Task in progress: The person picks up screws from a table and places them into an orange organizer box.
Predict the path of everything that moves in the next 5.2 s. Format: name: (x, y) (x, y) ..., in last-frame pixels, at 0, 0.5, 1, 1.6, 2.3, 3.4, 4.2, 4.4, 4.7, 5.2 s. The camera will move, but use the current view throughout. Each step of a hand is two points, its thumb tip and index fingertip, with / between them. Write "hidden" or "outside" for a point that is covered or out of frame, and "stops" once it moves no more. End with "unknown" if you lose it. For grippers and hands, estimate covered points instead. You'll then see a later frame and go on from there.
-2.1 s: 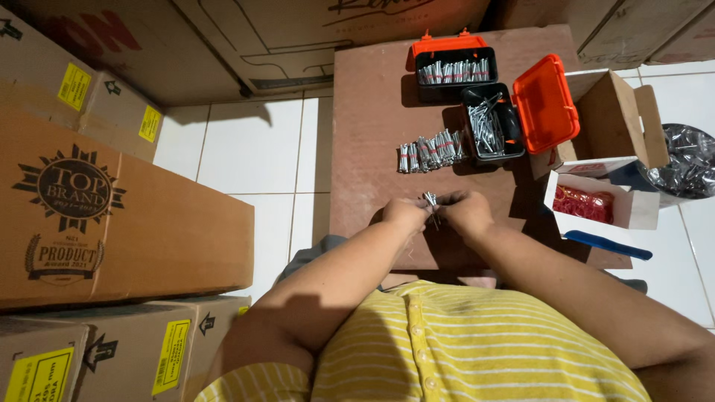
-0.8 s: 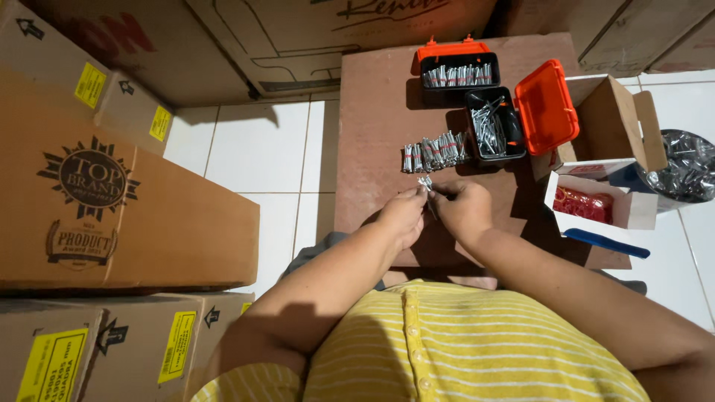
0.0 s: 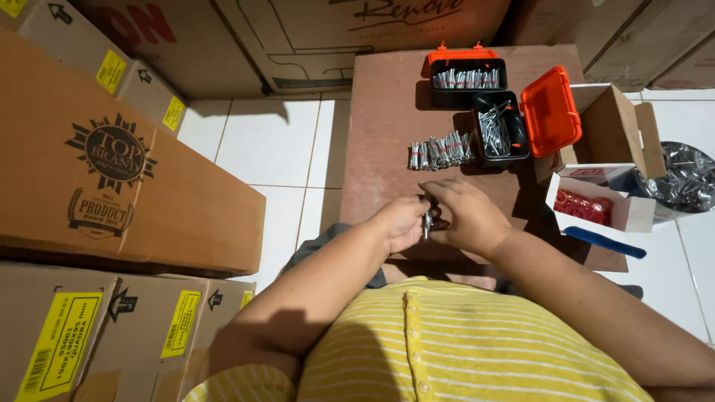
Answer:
bundle of silver screws: (427, 221) (429, 215) (433, 210) (441, 218) (443, 217) (440, 213) (440, 206) stops
left hand: (435, 201)/(437, 198) (440, 203)/(441, 200) (446, 206)/(434, 208) (447, 234)/(444, 233) (446, 231)/(444, 236) (443, 221)/(441, 228) (453, 210)/(451, 220) (449, 208)/(451, 216) (449, 211)/(450, 220) (445, 208)/(444, 215)
right hand: (430, 236)/(427, 184) (430, 235)/(425, 186) (431, 230)/(426, 184) (443, 228)/(437, 214) (442, 220)/(444, 212) (587, 203)/(590, 192) (455, 211)/(453, 201) (461, 209)/(458, 202) (453, 216)/(455, 215) (464, 202)/(457, 186)

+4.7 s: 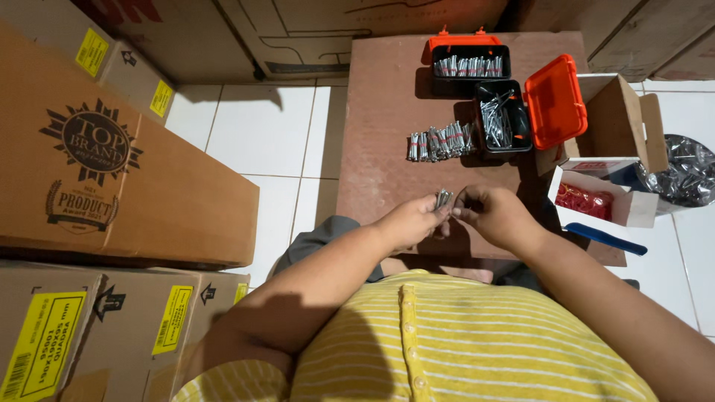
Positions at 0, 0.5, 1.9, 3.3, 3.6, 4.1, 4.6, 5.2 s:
bundle of silver screws: (441, 201) (441, 197) (429, 181) (448, 190) (451, 196) (434, 183) (438, 181) (452, 204)
left hand: (450, 207)/(451, 215) (446, 204)/(445, 210) (437, 185)/(437, 198) (435, 197)/(448, 183) (432, 211)/(435, 201) (438, 192)/(439, 201) (442, 189)/(442, 196) (446, 212)/(445, 210)
right hand: (454, 212)/(457, 211) (466, 198)/(459, 181) (483, 185)/(483, 202) (478, 206)/(463, 163) (446, 206)/(448, 181) (465, 199)/(462, 201) (511, 179)/(512, 189) (454, 212)/(449, 194)

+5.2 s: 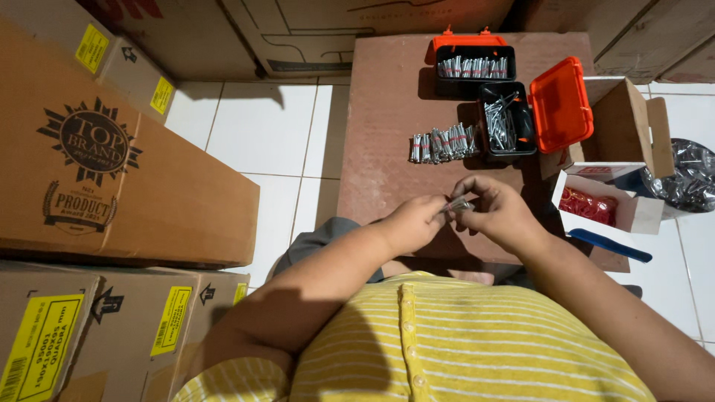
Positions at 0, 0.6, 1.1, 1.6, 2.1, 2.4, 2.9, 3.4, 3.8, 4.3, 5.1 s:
bundle of silver screws: (455, 207) (437, 185) (451, 189) (457, 205) (437, 182) (440, 183) (451, 195) (451, 204) (452, 205) (441, 191) (442, 199)
left hand: (448, 214)/(447, 212) (442, 192)/(442, 201) (435, 201)/(448, 191) (445, 214)/(444, 213) (442, 186)/(446, 196) (446, 184)/(446, 194) (430, 206)/(438, 194) (437, 210)/(437, 207) (450, 214)/(447, 200) (438, 187)/(435, 173) (445, 201)/(445, 189)
right hand: (457, 214)/(452, 196) (461, 222)/(471, 231) (479, 203)/(469, 177) (452, 215)/(453, 199) (462, 216)/(456, 214) (464, 222)/(482, 232) (463, 207)/(455, 179) (446, 209)/(451, 192) (455, 212)/(456, 200) (448, 205)/(457, 193) (438, 208)/(445, 199)

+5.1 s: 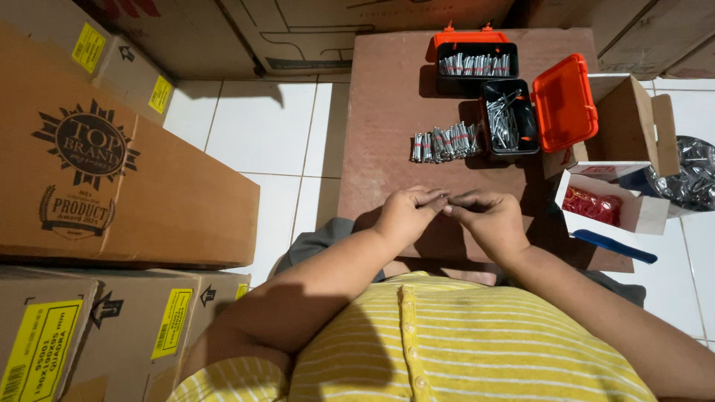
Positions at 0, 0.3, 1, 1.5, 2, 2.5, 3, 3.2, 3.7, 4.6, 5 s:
bundle of silver screws: (446, 198) (441, 202) (423, 140) (429, 145) stops
left hand: (449, 200)/(449, 189) (438, 195)/(438, 182) (416, 193)/(416, 183) (420, 194)/(419, 185) (419, 195)/(419, 187) (419, 193)/(417, 185) (417, 195)/(416, 185) (415, 198)/(416, 185) (417, 203)/(417, 191) stops
right hand: (442, 208)/(449, 199) (439, 208)/(442, 200) (421, 138)/(430, 135) (464, 104)/(472, 97) (494, 130)/(496, 119) (498, 128)/(502, 131) (499, 127)/(491, 119) (506, 117)/(504, 114) (441, 190)/(439, 182) (488, 122)/(491, 116) (507, 134)/(508, 131)

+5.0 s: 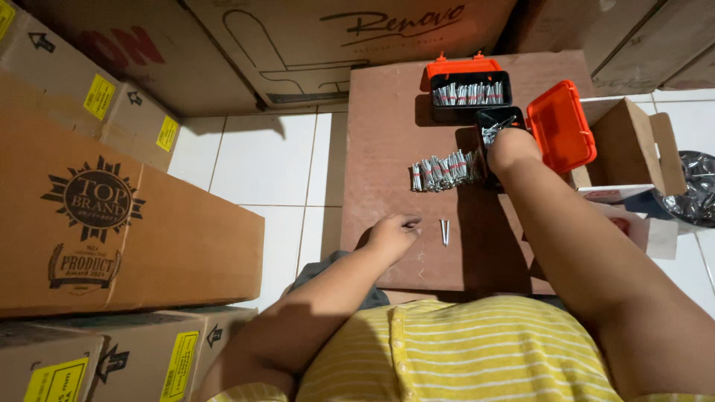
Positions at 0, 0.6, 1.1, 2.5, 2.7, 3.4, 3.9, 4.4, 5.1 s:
silver screw: hidden hidden hidden hidden hidden hidden hidden (466, 207) (463, 223)
left hand: (421, 232)/(420, 220) (420, 233)/(419, 221) (418, 234)/(419, 223) (421, 234)/(420, 221) (422, 234)/(420, 221) (420, 231)/(421, 221) (421, 232)/(421, 220) (425, 231)/(424, 220) (443, 238)/(443, 223)
right hand: (506, 158)/(507, 154) (496, 152)/(504, 155) (528, 146)/(529, 148) (454, 232)/(458, 224) (495, 165)/(499, 154) (499, 147)/(501, 152) (505, 143)/(513, 150) (478, 215)/(476, 210) (470, 231)/(474, 221)

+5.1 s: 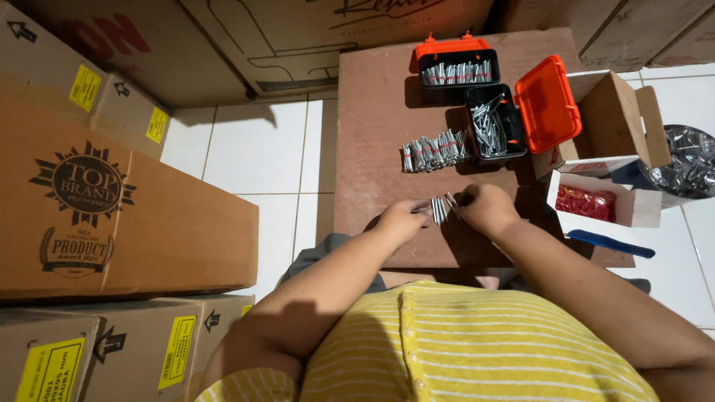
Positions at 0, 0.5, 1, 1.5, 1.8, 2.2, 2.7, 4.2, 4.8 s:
silver screw: hidden hidden hidden hidden hidden hidden (426, 199) (432, 212) (432, 212)
left hand: (433, 217)/(433, 202) (436, 215)/(436, 202) (421, 209)/(421, 198) (424, 214)/(421, 200) (426, 213)/(423, 201) (422, 212)/(419, 199) (422, 197)/(420, 194) stops
right hand: (459, 208)/(462, 199) (450, 212)/(453, 202) (475, 157)/(474, 149) (490, 139)/(496, 139) (495, 142)/(497, 138) (487, 136)/(501, 135) (426, 209)/(433, 202) (448, 194)/(451, 187) (482, 112)/(485, 115)

